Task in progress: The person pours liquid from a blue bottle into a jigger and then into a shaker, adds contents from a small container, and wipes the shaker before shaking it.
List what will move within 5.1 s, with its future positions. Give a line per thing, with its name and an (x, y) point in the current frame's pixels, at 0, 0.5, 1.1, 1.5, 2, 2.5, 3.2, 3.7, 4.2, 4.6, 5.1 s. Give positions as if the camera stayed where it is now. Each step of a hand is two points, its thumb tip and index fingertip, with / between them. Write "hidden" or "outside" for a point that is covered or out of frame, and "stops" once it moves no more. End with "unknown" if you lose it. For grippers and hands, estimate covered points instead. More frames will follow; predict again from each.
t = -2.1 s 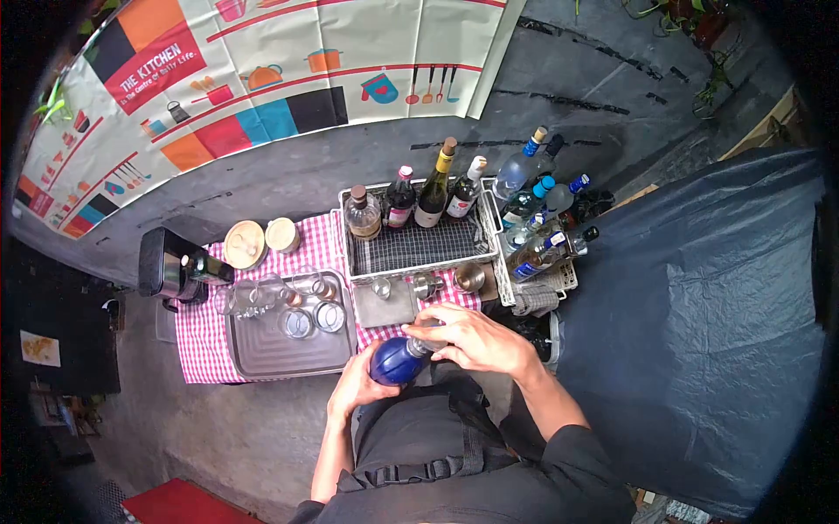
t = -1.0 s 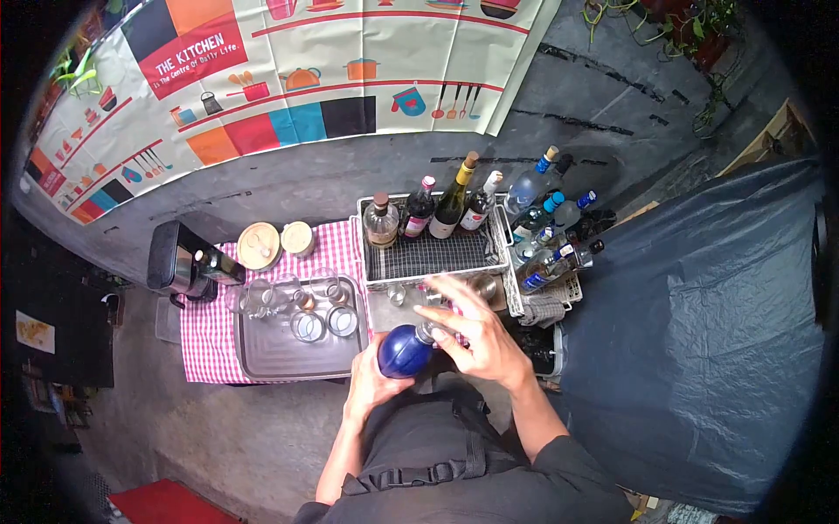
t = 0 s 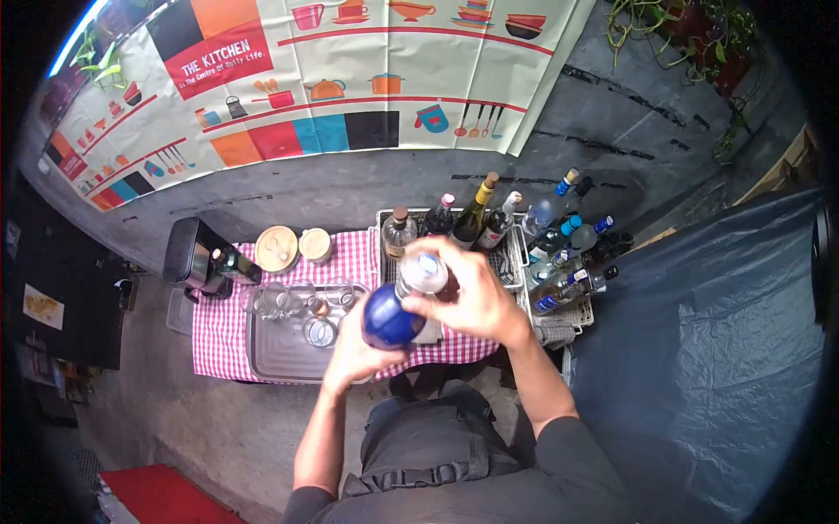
blue glass bottle: (393, 314) (337, 212) (333, 224) (336, 235) (337, 236) (344, 237) stops
domed steel shaker lid: (452, 308) (452, 308) (452, 308) (452, 308) (452, 308) (452, 308) (452, 308) (461, 308) (515, 310) (496, 302) (497, 306)
left hand: (408, 350)/(394, 295) (358, 247)/(346, 211) (343, 241)/(327, 206) (342, 254)/(334, 222) (342, 253)/(337, 227) (338, 250)/(318, 214) (455, 325)/(442, 315) (457, 322)/(451, 321) (506, 334)/(496, 322) (493, 328)/(476, 298) (494, 325)/(485, 297)
right hand: (405, 307)/(412, 252) (324, 183)/(326, 168) (325, 215)/(327, 199) (328, 228)/(333, 213) (329, 235)/(333, 217) (356, 238)/(360, 225) (509, 327)/(510, 330) (501, 328)/(506, 317) (503, 316)/(513, 298) (494, 314)/(502, 289) (495, 321)/(504, 290)

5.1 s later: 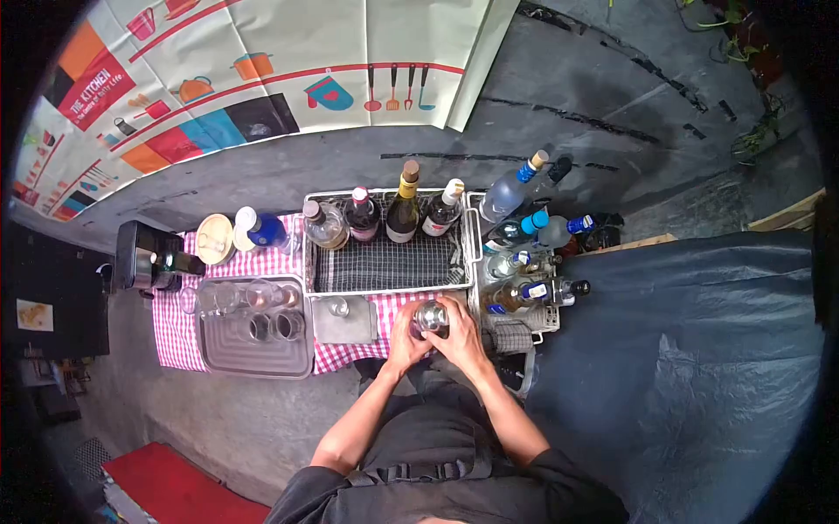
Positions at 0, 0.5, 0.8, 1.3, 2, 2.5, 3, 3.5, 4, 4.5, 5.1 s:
steel shaker cup: (426, 321) (406, 349) (384, 369) (360, 397) (387, 433) (410, 466) (400, 487) (339, 484) (292, 460) (287, 414) (301, 373)
domed steel shaker lid: (431, 317) (415, 343) (397, 365) (375, 392) (401, 429) (422, 460) (410, 483) (347, 483) (293, 460) (290, 414) (301, 371)
left hand: (432, 333)/(420, 302) (422, 363)/(403, 321) (407, 381)/(387, 341) (378, 412)/(368, 370) (402, 448)/(397, 408) (435, 468)/(415, 437) (418, 501)/(415, 465) (362, 501)/(345, 456) (313, 477)/(302, 436) (311, 436)/(287, 394) (329, 390)/(298, 348)
right hand: (428, 334)/(441, 299) (405, 366)/(424, 325) (381, 388)/(405, 352) (359, 417)/(382, 385) (388, 456)/(408, 421) (410, 489)/(423, 459) (396, 508)/(381, 485) (331, 499)/(328, 469) (278, 493)/(281, 433) (337, 360)/(352, 344) (330, 323)/(344, 304)

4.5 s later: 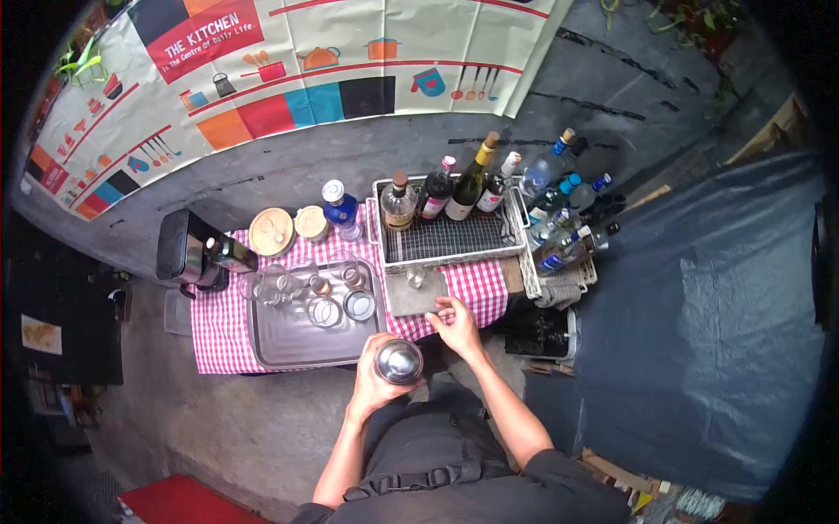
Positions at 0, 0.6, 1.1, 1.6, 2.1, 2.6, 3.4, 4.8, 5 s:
steel shaker cup: (396, 364) (406, 320) (411, 316) (407, 318) (411, 319) (427, 309) (420, 319) (420, 327) (418, 330)
domed steel shaker lid: (400, 362) (408, 319) (413, 315) (407, 317) (412, 318) (428, 308) (421, 318) (421, 324) (420, 328)
small jigger: (416, 276) (418, 282) (405, 241) stops
folded grey cloth: (416, 292) (416, 292) (416, 292) (416, 292) (413, 295) (476, 287) (432, 317) (441, 302) (470, 293)
left hand: (422, 384)/(397, 340) (435, 334)/(402, 296) (439, 326)/(404, 294) (436, 331)/(401, 296) (439, 335)/(408, 297) (454, 325)/(424, 289) (448, 335)/(418, 300) (448, 340)/(416, 306) (444, 345)/(413, 307)
right hand: (427, 317)/(437, 301) (409, 290)/(420, 272) (403, 253)/(402, 232) (425, 243)/(431, 240) (430, 297)/(444, 294) (491, 291)/(502, 293) (444, 324)/(446, 313) (461, 296)/(459, 286) (489, 291)/(490, 282)

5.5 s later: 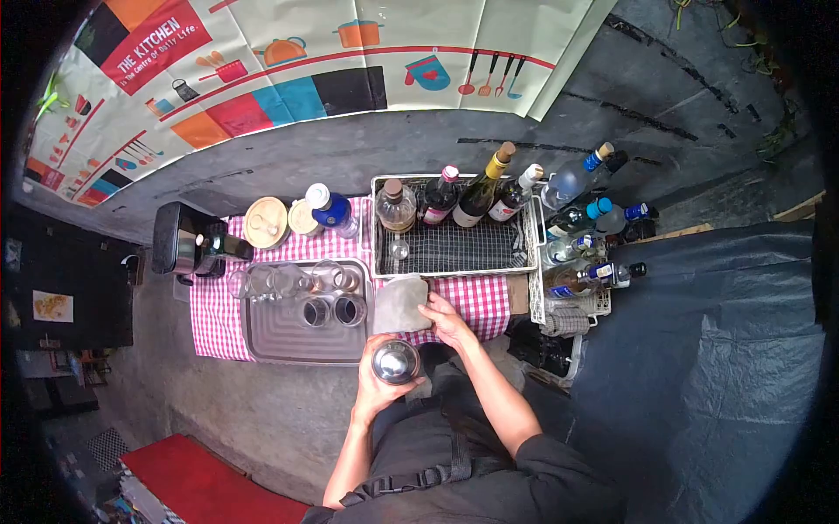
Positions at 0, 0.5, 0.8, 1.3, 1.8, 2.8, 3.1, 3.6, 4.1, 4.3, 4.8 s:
steel shaker cup: (395, 364) (395, 354) (395, 342) (392, 336) (394, 392) (350, 482) (369, 492) (366, 505) (305, 500) (280, 501) (269, 507)
domed steel shaker lid: (396, 363) (396, 352) (396, 339) (394, 334) (398, 388) (354, 475) (371, 492) (370, 499) (314, 498) (285, 503) (274, 505)
left hand: (421, 380)/(391, 337) (420, 373)/(392, 330) (418, 359)/(391, 318) (418, 354)/(389, 314) (418, 409)/(401, 364) (379, 485)/(371, 448) (389, 487)/(375, 451) (391, 505)/(377, 471) (328, 500)/(313, 473) (306, 497)/(296, 473) (296, 515)/(289, 486)
right hand: (417, 307)/(414, 293) (435, 311)/(443, 292) (425, 312)/(443, 296) (417, 322)/(421, 292) (378, 416)/(380, 369) (339, 496)/(332, 467) (365, 514)/(349, 500) (363, 520)/(351, 502) (308, 514)/(301, 494) (275, 523)/(255, 511) (259, 518)/(253, 495)

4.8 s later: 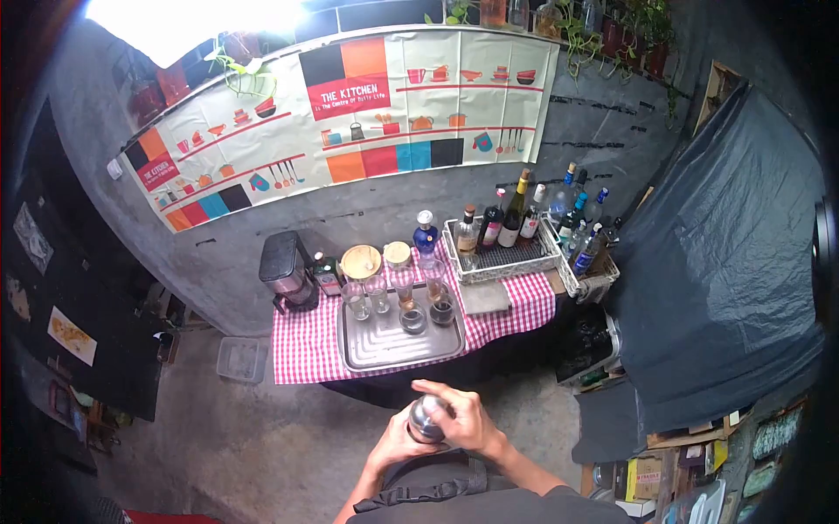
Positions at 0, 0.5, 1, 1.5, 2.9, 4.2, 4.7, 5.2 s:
steel shaker cup: (423, 424) (444, 410) (458, 403) (467, 414) (460, 403) (455, 408) (462, 408) (452, 404)
domed steel shaker lid: (430, 417) (457, 400) (467, 402) (472, 413) (470, 395) (460, 407) (466, 403) (461, 398)
left hand: (445, 447)/(436, 410) (464, 428)/(451, 393) (475, 418)/(459, 383) (486, 426)/(469, 388) (474, 423)/(457, 386) (474, 422)/(452, 384) (485, 425)/(468, 386) (470, 423)/(453, 385)
right hand: (428, 408)/(419, 385) (472, 387)/(459, 371) (487, 405)/(472, 386) (489, 413)/(472, 393) (490, 385)/(472, 366) (478, 409)/(460, 391) (473, 398)/(459, 377) (480, 394)/(465, 379)

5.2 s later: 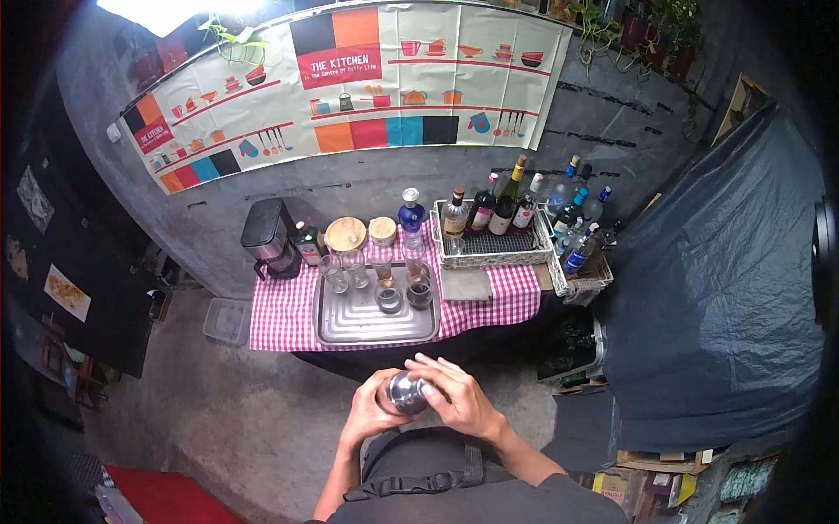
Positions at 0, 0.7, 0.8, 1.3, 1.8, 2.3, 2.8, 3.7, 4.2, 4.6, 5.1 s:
left hand: (416, 418)/(405, 375) (423, 423)/(412, 381) (417, 420)/(403, 378) (428, 426)/(414, 384) (423, 423)/(411, 386) (417, 414)/(399, 377) (423, 421)/(408, 380) (426, 420)/(415, 381) (425, 414)/(411, 373) (427, 417)/(415, 371) (430, 425)/(424, 379)
right hand: (422, 392)/(411, 373) (423, 386)/(415, 367) (416, 409)/(404, 388) (411, 403)/(399, 382) (419, 385)/(411, 364) (413, 403)/(402, 383) (409, 396)/(399, 370) (425, 382)/(418, 359) (428, 398)/(417, 376) (427, 402)/(415, 380) (418, 396)/(407, 374)

